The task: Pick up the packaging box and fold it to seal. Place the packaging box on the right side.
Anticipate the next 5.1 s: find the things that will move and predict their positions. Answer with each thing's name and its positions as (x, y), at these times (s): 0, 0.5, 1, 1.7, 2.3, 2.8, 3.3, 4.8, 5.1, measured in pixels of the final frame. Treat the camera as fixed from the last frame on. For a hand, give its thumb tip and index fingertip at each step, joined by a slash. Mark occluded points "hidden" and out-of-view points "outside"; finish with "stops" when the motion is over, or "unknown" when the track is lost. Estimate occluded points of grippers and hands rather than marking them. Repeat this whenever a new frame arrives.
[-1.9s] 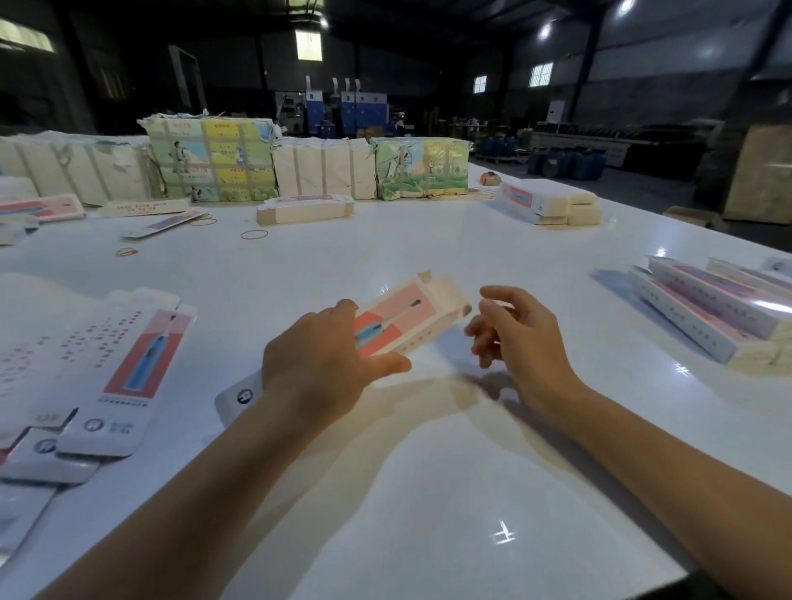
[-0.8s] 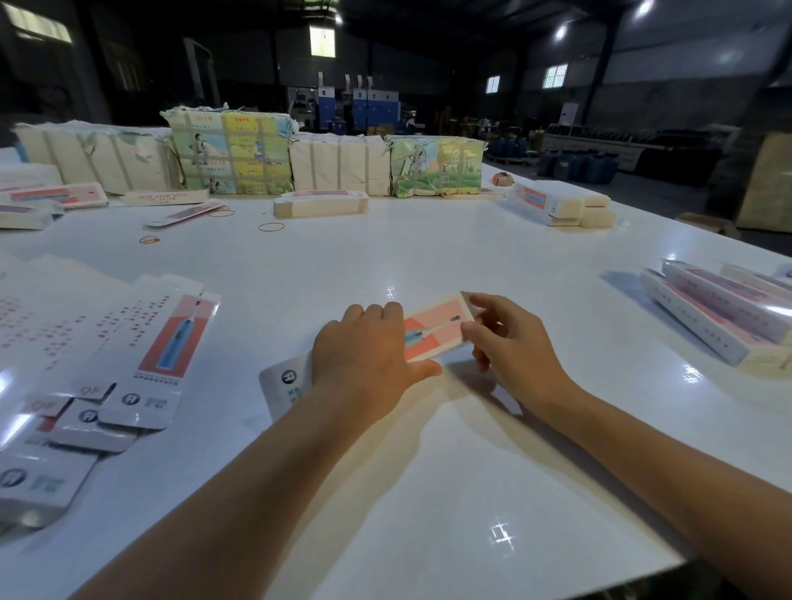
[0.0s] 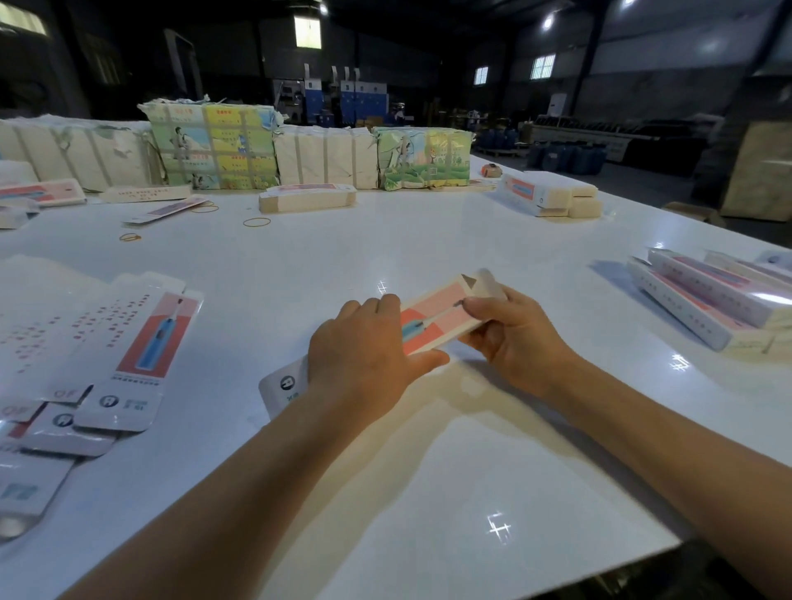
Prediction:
pink and white toothbrush box: (386, 341) (378, 346) (375, 349) (371, 336) (357, 348) outside hidden hidden hidden
pink and white toothbrush box: (148, 350) (148, 350) (148, 350) (148, 350) hidden hidden hidden (137, 347) (308, 323)
left hand: (447, 343)/(394, 312) (440, 346)/(388, 305) (438, 356)/(395, 309) (435, 330)/(374, 297) (417, 383)/(378, 323) unknown
right hand: (458, 306)/(450, 287) (469, 290)/(442, 302) (471, 314)/(450, 305) (466, 295)/(442, 299) (442, 365)/(432, 293) outside outside (433, 335)/(427, 346) (437, 331)/(426, 336)

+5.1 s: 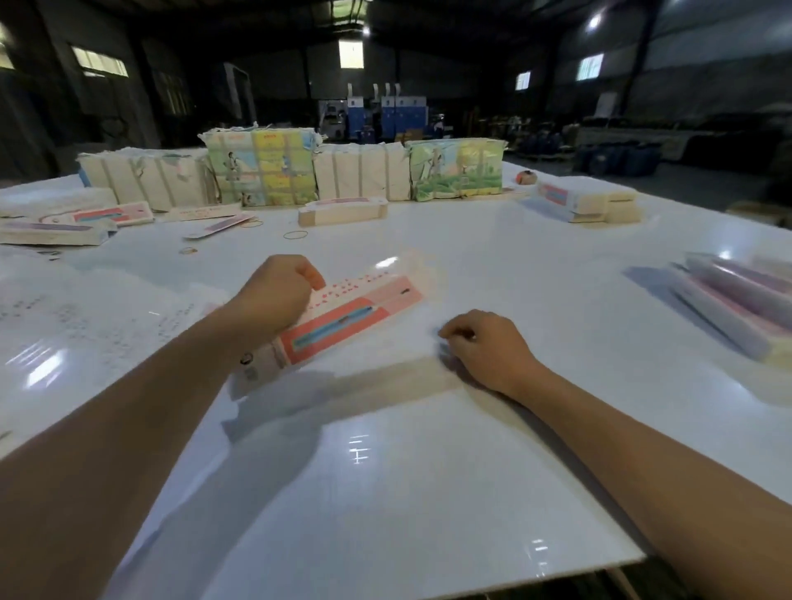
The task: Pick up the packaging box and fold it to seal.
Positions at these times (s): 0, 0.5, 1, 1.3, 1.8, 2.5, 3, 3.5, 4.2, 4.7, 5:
pink and white toothbrush box: (328, 324) (369, 360) (383, 349) (373, 331) (375, 334) (379, 341) (388, 332) (389, 338) (384, 339) (378, 332) (378, 333)
left hand: (296, 278)/(324, 284) (333, 306)/(350, 312) (425, 373)/(386, 309) (415, 339)/(379, 311) (425, 341)/(387, 319) (431, 346)/(391, 323) (439, 340)/(402, 311) (439, 344)/(399, 318) (436, 352)/(393, 314) (428, 335)/(381, 311) (428, 332)/(380, 311)
right hand: (452, 335)/(442, 339) (468, 302)/(453, 317) (471, 322)/(458, 330) (470, 304)/(462, 316) (463, 303)/(448, 297) (465, 304)/(447, 300) (453, 300)/(445, 290) (459, 283)/(441, 306) (472, 296)/(455, 319) (462, 295)/(459, 310) (465, 296)/(452, 316)

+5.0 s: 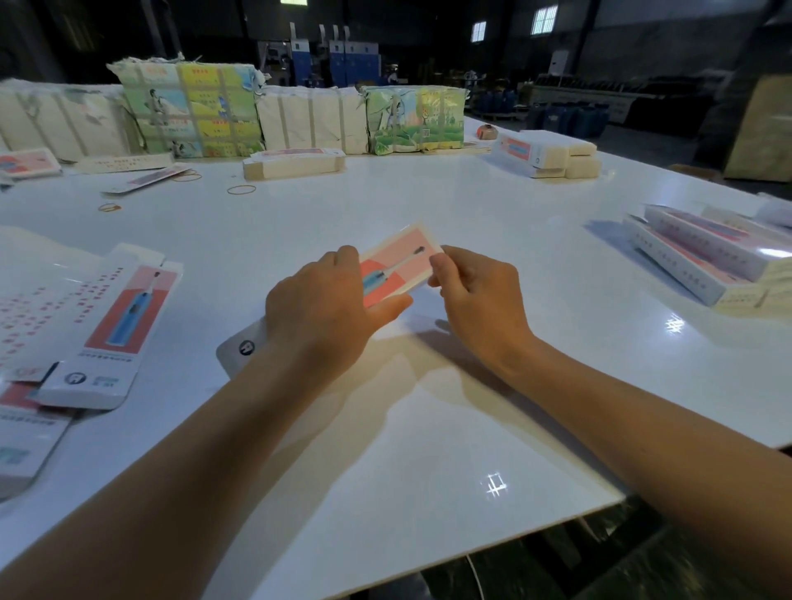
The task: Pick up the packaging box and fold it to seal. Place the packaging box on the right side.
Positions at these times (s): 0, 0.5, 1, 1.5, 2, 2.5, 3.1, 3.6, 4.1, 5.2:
pink and white toothbrush box: (346, 294) (332, 308) (662, 137) (726, 207) stops
pink and white toothbrush box: (120, 327) (120, 327) (120, 327) (120, 327) (120, 327) (120, 327) (95, 335) (269, 292) (337, 322) (336, 300)
left hand: (403, 290)/(348, 270) (395, 321)/(355, 281) unknown
right hand: (442, 250)/(427, 272) (417, 312)/(400, 243) (695, 178)/(704, 166) outside (415, 299)/(406, 301) (427, 301)/(415, 308) (428, 303)/(415, 310) (428, 300)/(416, 304) (447, 286)/(424, 296) (438, 265)/(425, 265)

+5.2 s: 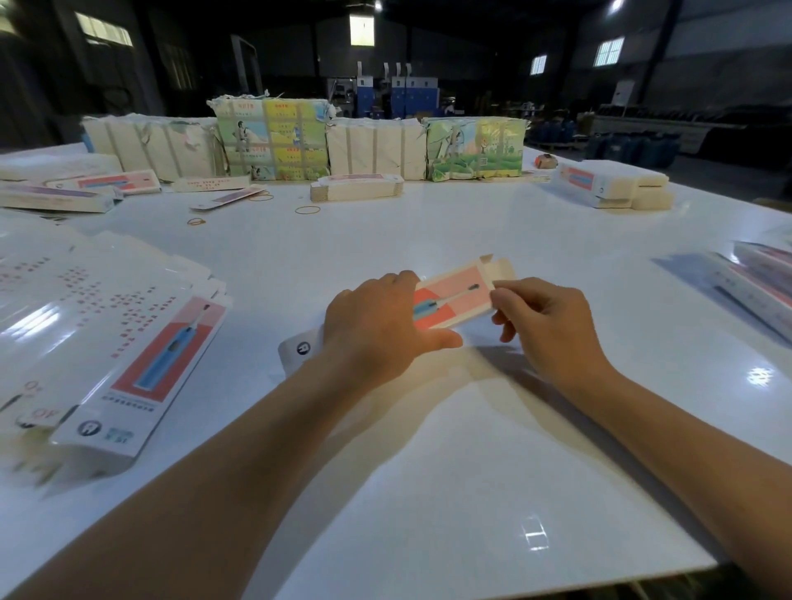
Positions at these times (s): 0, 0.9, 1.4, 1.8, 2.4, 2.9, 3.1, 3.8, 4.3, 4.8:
pink and white toothbrush box: (402, 315) (409, 319) (421, 323) (412, 324) (415, 322) (412, 325) (408, 314) (406, 332) outside hidden
left hand: (458, 326)/(415, 290) (474, 325)/(428, 280) (484, 327)/(438, 285) (484, 325)/(437, 279) (482, 331)/(441, 279) (486, 330)/(442, 279) (474, 309)/(421, 279) (462, 349)/(434, 289) (453, 360)/(463, 341) (459, 351)/(458, 344)
right hand: (499, 289)/(485, 288) (499, 288)/(487, 269) (506, 285)/(495, 286) (505, 265)/(479, 285) (522, 283)/(492, 300) (509, 286)/(488, 298) (502, 276)/(480, 277) (466, 351)/(459, 279) outside outside

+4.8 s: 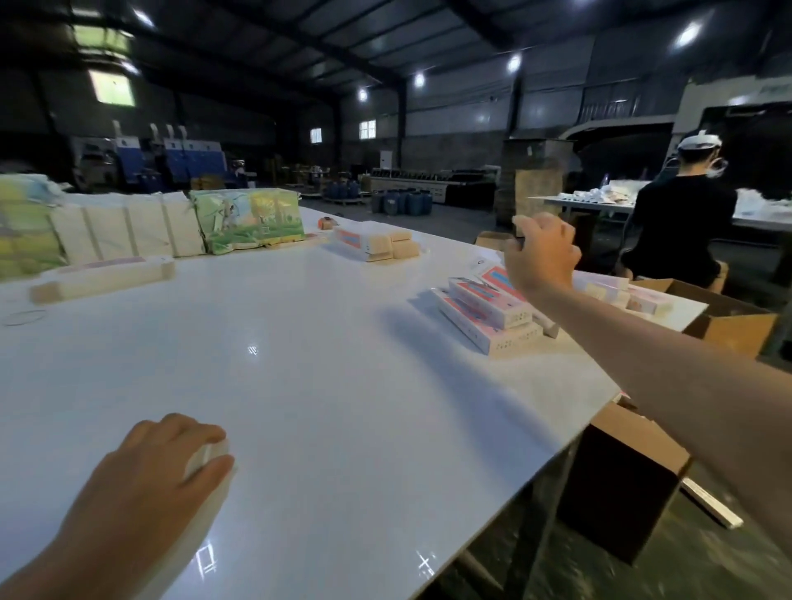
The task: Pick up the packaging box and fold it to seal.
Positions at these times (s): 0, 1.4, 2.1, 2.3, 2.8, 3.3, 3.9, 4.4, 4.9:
pink and white toothbrush box: hidden outside (146, 483) (166, 483) (156, 491) (175, 474) (164, 445) (137, 456) (156, 450)
left hand: (233, 451)/(232, 443) outside (173, 404)/(195, 399) (177, 427)/(187, 421) (186, 420)/(186, 420) (260, 473)/(212, 381) (246, 425)/(191, 386) (243, 421)/(177, 393) (255, 422)/(190, 386)
right hand: (515, 235)/(517, 216) (297, 410)/(284, 423) (291, 412)/(288, 402) (283, 417)/(286, 413) (270, 403)/(271, 417) (285, 404)/(275, 409) (288, 384)/(274, 391) (284, 373)/(259, 386) (280, 375)/(288, 327)

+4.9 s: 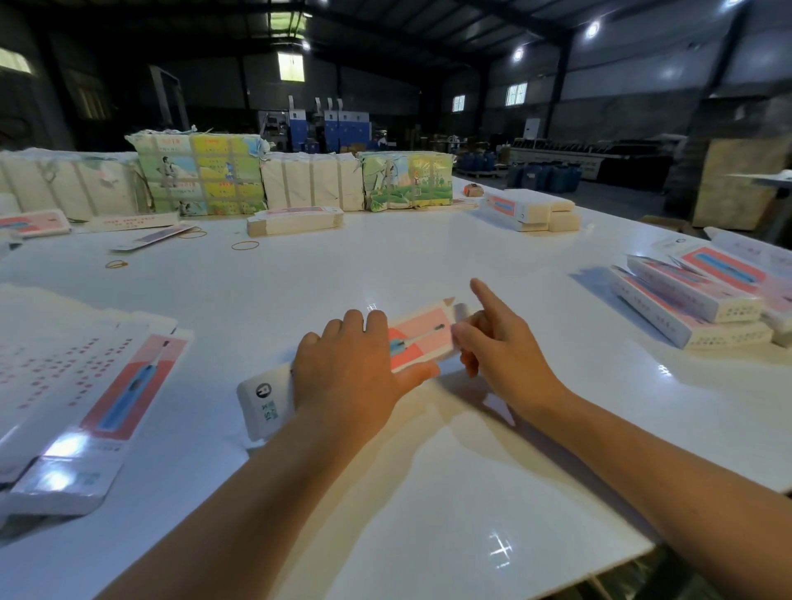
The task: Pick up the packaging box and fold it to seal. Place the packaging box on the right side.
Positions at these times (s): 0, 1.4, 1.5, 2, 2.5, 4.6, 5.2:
pink and white toothbrush box: (365, 359) (380, 360) (372, 363) (361, 368) (364, 366) (713, 263) (665, 257)
left hand: (432, 358)/(376, 315) (457, 357)/(396, 321) (449, 357)/(392, 327) (447, 370)/(391, 319) (450, 362)/(390, 323) (387, 392)/(382, 371) (414, 371)/(407, 354)
right hand: (455, 321)/(465, 277) (458, 309)/(449, 330) (447, 322)/(444, 330) (459, 313)/(423, 323) (458, 318)/(436, 337) (744, 274)/(749, 252) (452, 342)/(439, 345)

